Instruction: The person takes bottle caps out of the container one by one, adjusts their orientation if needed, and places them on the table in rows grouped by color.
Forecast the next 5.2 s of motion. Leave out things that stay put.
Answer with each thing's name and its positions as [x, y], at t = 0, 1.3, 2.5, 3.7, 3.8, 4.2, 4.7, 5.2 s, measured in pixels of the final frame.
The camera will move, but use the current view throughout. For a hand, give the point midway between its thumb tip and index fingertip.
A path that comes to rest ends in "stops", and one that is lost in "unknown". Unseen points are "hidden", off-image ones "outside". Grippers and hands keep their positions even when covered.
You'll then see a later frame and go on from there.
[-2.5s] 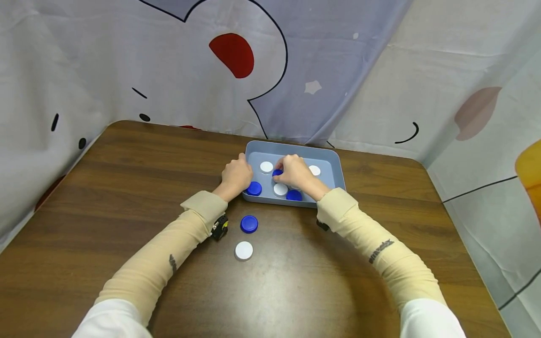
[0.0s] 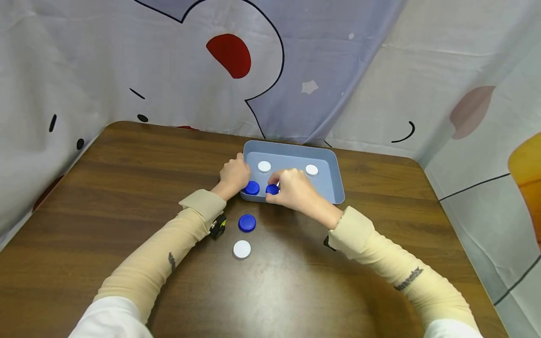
small blue bottle cap: [272, 189] [268, 217] [267, 223] stops
right hand: [267, 190] [262, 217] [260, 223] [259, 220] [260, 219] [264, 214] [267, 200] [270, 184]

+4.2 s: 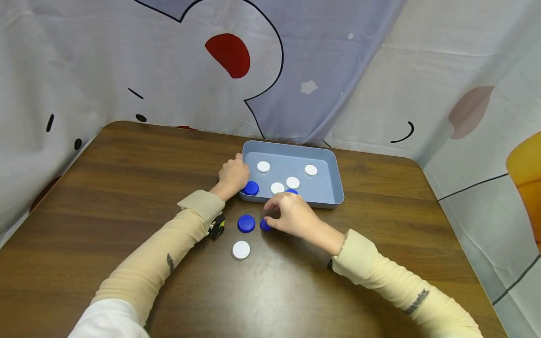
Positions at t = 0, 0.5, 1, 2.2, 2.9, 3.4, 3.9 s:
right hand: [263, 214] [267, 200] [270, 185] [270, 182] [270, 188] [269, 190] unknown

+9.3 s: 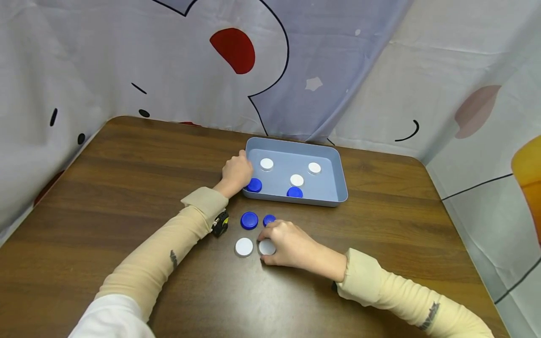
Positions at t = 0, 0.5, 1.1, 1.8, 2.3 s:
right hand: [259, 248] [256, 245] [260, 226] [270, 200] unknown

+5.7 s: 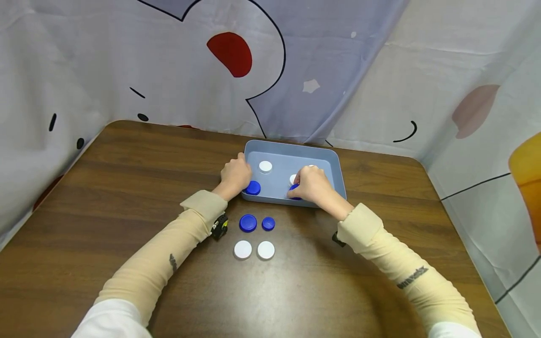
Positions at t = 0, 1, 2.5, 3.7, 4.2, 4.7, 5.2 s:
large blue bottle cap: [294, 189] [296, 186] [287, 208] [285, 221] stops
right hand: [290, 191] [291, 189] [281, 209] [279, 223] stops

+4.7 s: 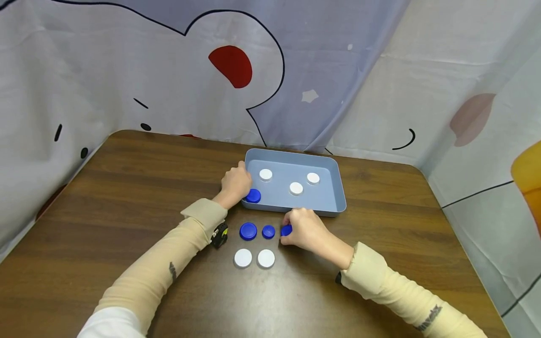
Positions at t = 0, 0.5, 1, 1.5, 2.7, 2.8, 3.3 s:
right hand: [281, 232] [281, 231] [281, 231] [278, 229] [286, 202] [286, 200] unknown

